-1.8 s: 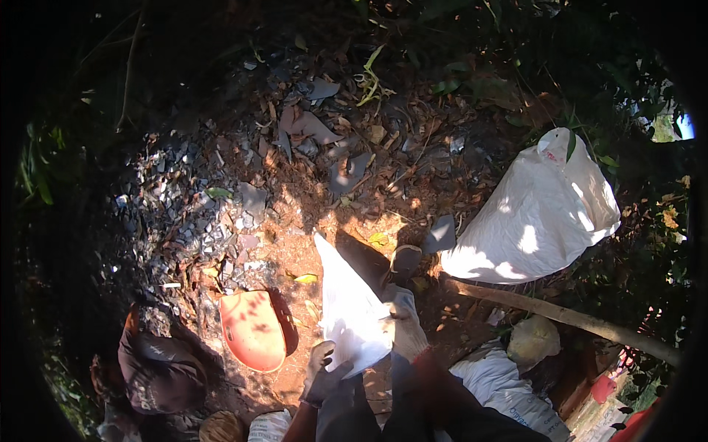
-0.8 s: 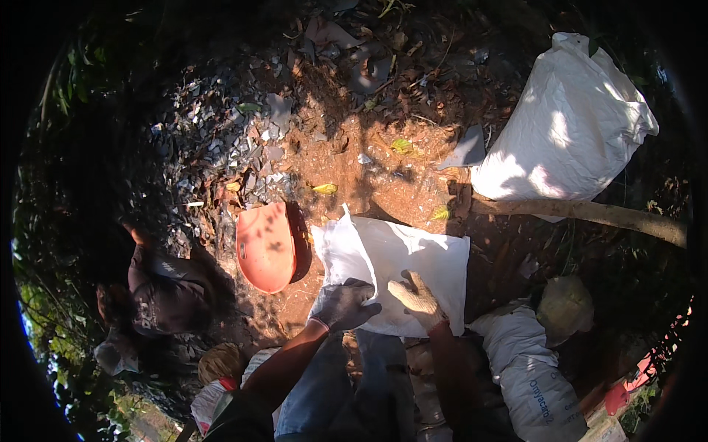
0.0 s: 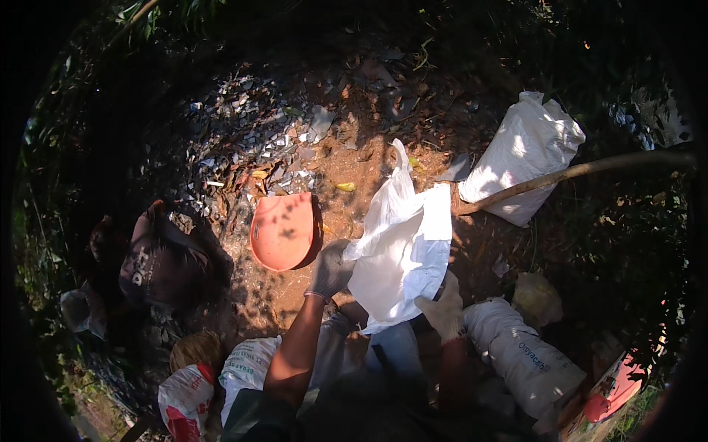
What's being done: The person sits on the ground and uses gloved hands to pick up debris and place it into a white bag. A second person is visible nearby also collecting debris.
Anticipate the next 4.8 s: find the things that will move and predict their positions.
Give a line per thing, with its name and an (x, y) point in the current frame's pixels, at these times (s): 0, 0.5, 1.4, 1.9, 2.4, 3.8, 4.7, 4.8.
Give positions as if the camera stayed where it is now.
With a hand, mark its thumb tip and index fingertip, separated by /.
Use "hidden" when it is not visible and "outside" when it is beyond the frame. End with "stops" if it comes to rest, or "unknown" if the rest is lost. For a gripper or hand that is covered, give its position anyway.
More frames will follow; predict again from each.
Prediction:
white woven sack with rolled rim: (400, 249) (350, 268) (332, 286) (344, 291) (318, 296) (319, 326) (315, 321) (317, 318)
left hand: (358, 257)/(357, 247) (353, 329)/(344, 324) (368, 311)/(365, 294) (307, 331)/(288, 317) (280, 299)/(273, 289) (270, 359)/(277, 349) (270, 342)/(270, 331) (270, 340)/(270, 329)
right hand: (422, 297)/(444, 274) (370, 258)/(371, 246) (368, 281)/(375, 275) (394, 277)/(380, 268) (388, 299)/(406, 275) (371, 269)/(362, 276) (375, 292)/(373, 291) (371, 293)/(368, 291)

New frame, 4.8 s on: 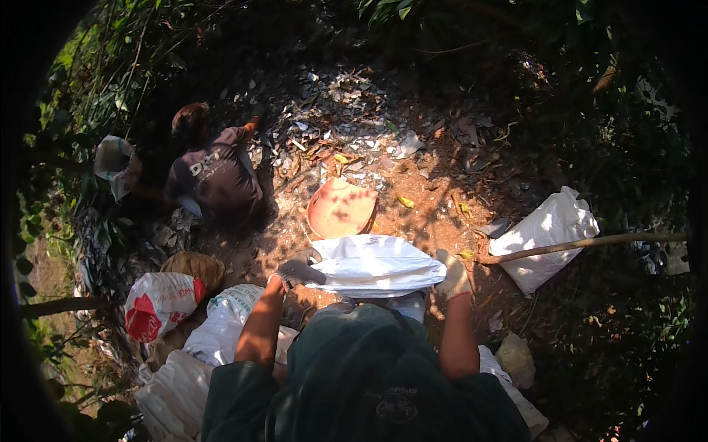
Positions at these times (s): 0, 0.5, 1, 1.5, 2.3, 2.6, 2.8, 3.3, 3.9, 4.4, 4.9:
white woven sack with rolled rim: (374, 266) (364, 261) (386, 278) (377, 259) (392, 256) (396, 249) (374, 246) (354, 254) (345, 268) (361, 238) (364, 258)
left hand: (318, 272)/(320, 265) (333, 248)/(334, 241) (329, 274)/(332, 266) (347, 252)/(352, 252) (381, 246)/(380, 245) (377, 247)/(376, 240) (330, 241)/(337, 234) (330, 234)/(324, 222) (299, 283)/(308, 267) (341, 227)/(337, 221) (295, 240)/(310, 249)
right hand: (428, 259)/(423, 260) (413, 272)/(416, 270) (434, 280)/(432, 276) (419, 275)/(421, 273) (432, 224)/(448, 219) (405, 266)/(417, 252) (440, 262)/(439, 263) (391, 262)/(400, 243) (389, 277)/(383, 270) (392, 229)/(402, 226) (416, 257)/(408, 258)

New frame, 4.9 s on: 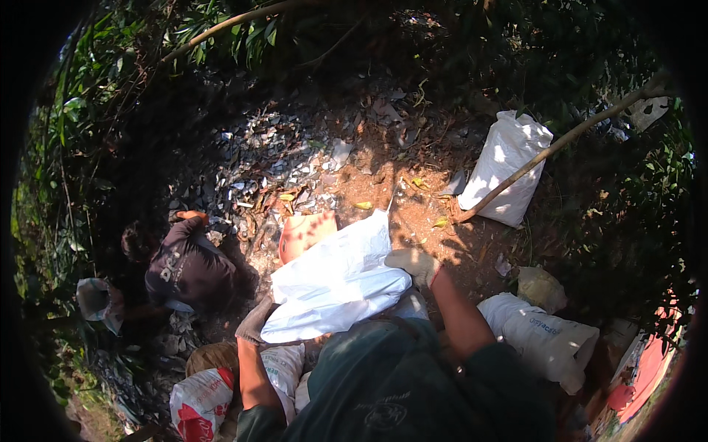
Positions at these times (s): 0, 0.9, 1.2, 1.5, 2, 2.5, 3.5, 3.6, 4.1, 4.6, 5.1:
white woven sack with rolled rim: (337, 282) (327, 249) (347, 263) (348, 258) (359, 288) (364, 276) (363, 270) (360, 273) (356, 246) (353, 180) (374, 171)
left hand: (271, 299)/(288, 299) (280, 275)/(264, 268) (325, 290)/(305, 265) (327, 268)/(312, 262) (330, 301)/(320, 278) (322, 270)/(322, 252) (333, 253)/(327, 252) (328, 250)/(318, 248) (327, 227)/(331, 228) (338, 182)/(333, 182) (369, 173)/(358, 176)
right hand: (383, 257)/(377, 261) (408, 248)/(411, 238) (395, 234)/(401, 223) (376, 257)/(396, 237) (366, 289)/(381, 263) (404, 244)/(394, 234) (340, 315)/(340, 308) (345, 321)/(345, 317) (362, 264)/(359, 261) (443, 210)/(441, 214) (452, 196)/(452, 200)

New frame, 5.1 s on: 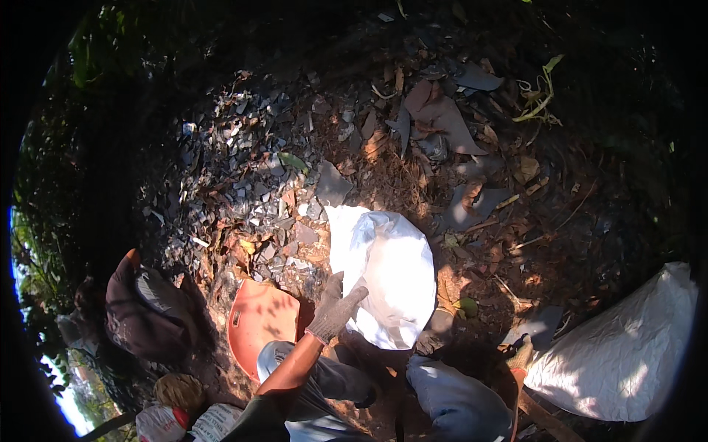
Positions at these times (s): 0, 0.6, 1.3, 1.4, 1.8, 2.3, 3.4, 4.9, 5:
white woven sack with rolled rim: (385, 276) (375, 263) (378, 280) (378, 281) (381, 282) (370, 281) (373, 288) (364, 286) (364, 288)
flat grey shard: (537, 328) (475, 315) (373, 286) (364, 293) (364, 293) (364, 293) hidden hidden hidden
notched grey shard: (470, 207) (470, 207) (470, 207) (470, 207) (476, 195) (453, 294) (362, 299) hidden hidden
left hand: (366, 291)/(351, 275) (367, 272)/(353, 252) (359, 277)/(353, 257) (354, 278)/(348, 260) (363, 278)/(359, 264) (335, 290)/(329, 268) (345, 304)/(332, 278) (353, 304)/(329, 273) (343, 311)/(323, 284)
right hand: (525, 326)/(522, 327) (571, 305)/(582, 299) (392, 261)/(395, 242) (399, 262)/(402, 240) (449, 211)/(465, 200) (468, 291)/(468, 277) (472, 189)/(471, 177) (401, 217)/(414, 201) (423, 166)/(434, 141)

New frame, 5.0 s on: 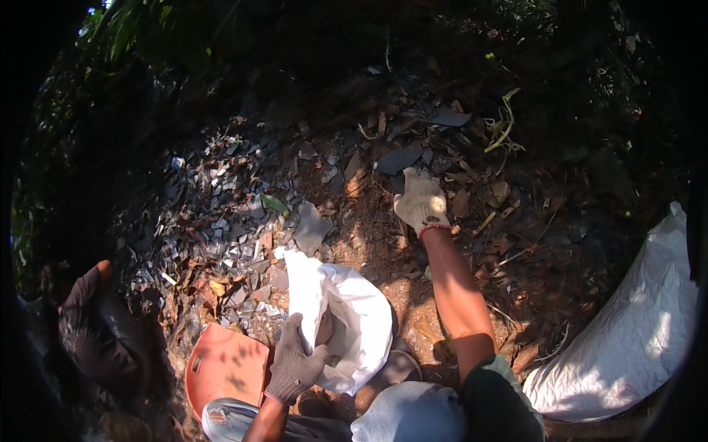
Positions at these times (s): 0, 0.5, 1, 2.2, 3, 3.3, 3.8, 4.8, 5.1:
white woven sack with rolled rim: (341, 323) (336, 316) (334, 311) (343, 310) (333, 309) (326, 311) (324, 308) (332, 306) (334, 313)
elongated dark grey shard: (398, 160) (384, 153) (407, 155) hidden hidden hidden hidden hidden hidden
left hand: (317, 348)/(295, 318) (315, 331)/(293, 303) (329, 313)/(308, 284) (322, 309)/(300, 278) (295, 299)/(274, 275) (294, 295)/(275, 273) (292, 300)/(272, 276) (297, 316)/(277, 301) (296, 323)/(279, 297)
right hand: (397, 198)/(406, 175) (411, 187)/(406, 165) (450, 173)/(444, 178) (441, 176)/(454, 159) (405, 184)/(415, 161) (421, 173)/(436, 171) (412, 154)/(408, 167) (337, 152)/(333, 155) (360, 173)/(366, 171)

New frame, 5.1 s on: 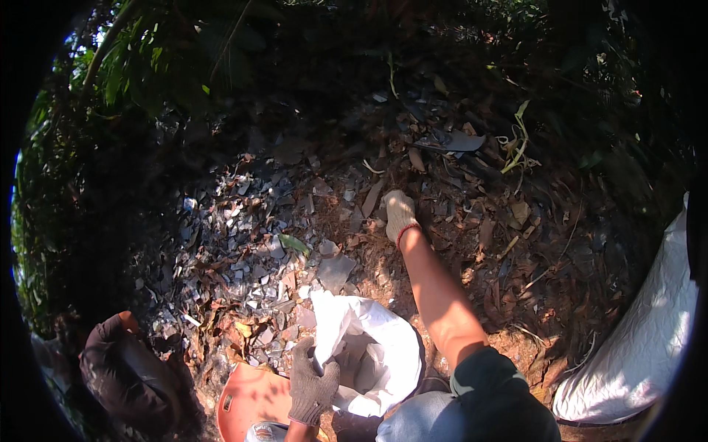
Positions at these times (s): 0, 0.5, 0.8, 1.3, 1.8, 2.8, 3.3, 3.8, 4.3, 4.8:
white woven sack with rolled rim: (367, 354) (358, 366) (362, 366) (360, 361) (363, 358) (360, 358) (359, 361) (342, 361) stops
clump of dry leaves and roots: hidden (430, 207) (449, 272) (640, 126) hidden hidden hidden hidden hidden hidden
pointed brown shard: hidden hidden hidden hidden hidden (430, 235) (436, 284) (367, 338) (346, 356) (346, 356)
left hand: (330, 366)/(310, 342) (333, 361)/(306, 337) (343, 360)/(323, 333) (323, 354)/(305, 324) (349, 355)/(323, 321) (329, 373)/(314, 347) (333, 378)/(314, 350) (320, 377)/(303, 351) (327, 379)/(306, 347) (334, 386)/(317, 362)
right hand: (380, 206)/(386, 202) (431, 212)/(434, 226) (441, 273)/(451, 279) (670, 182)/(669, 146) (633, 113)/(629, 79) (458, 237)/(460, 210) (456, 283)/(457, 268) (383, 343)/(389, 331) (396, 284)/(411, 265) (420, 265)/(417, 252)

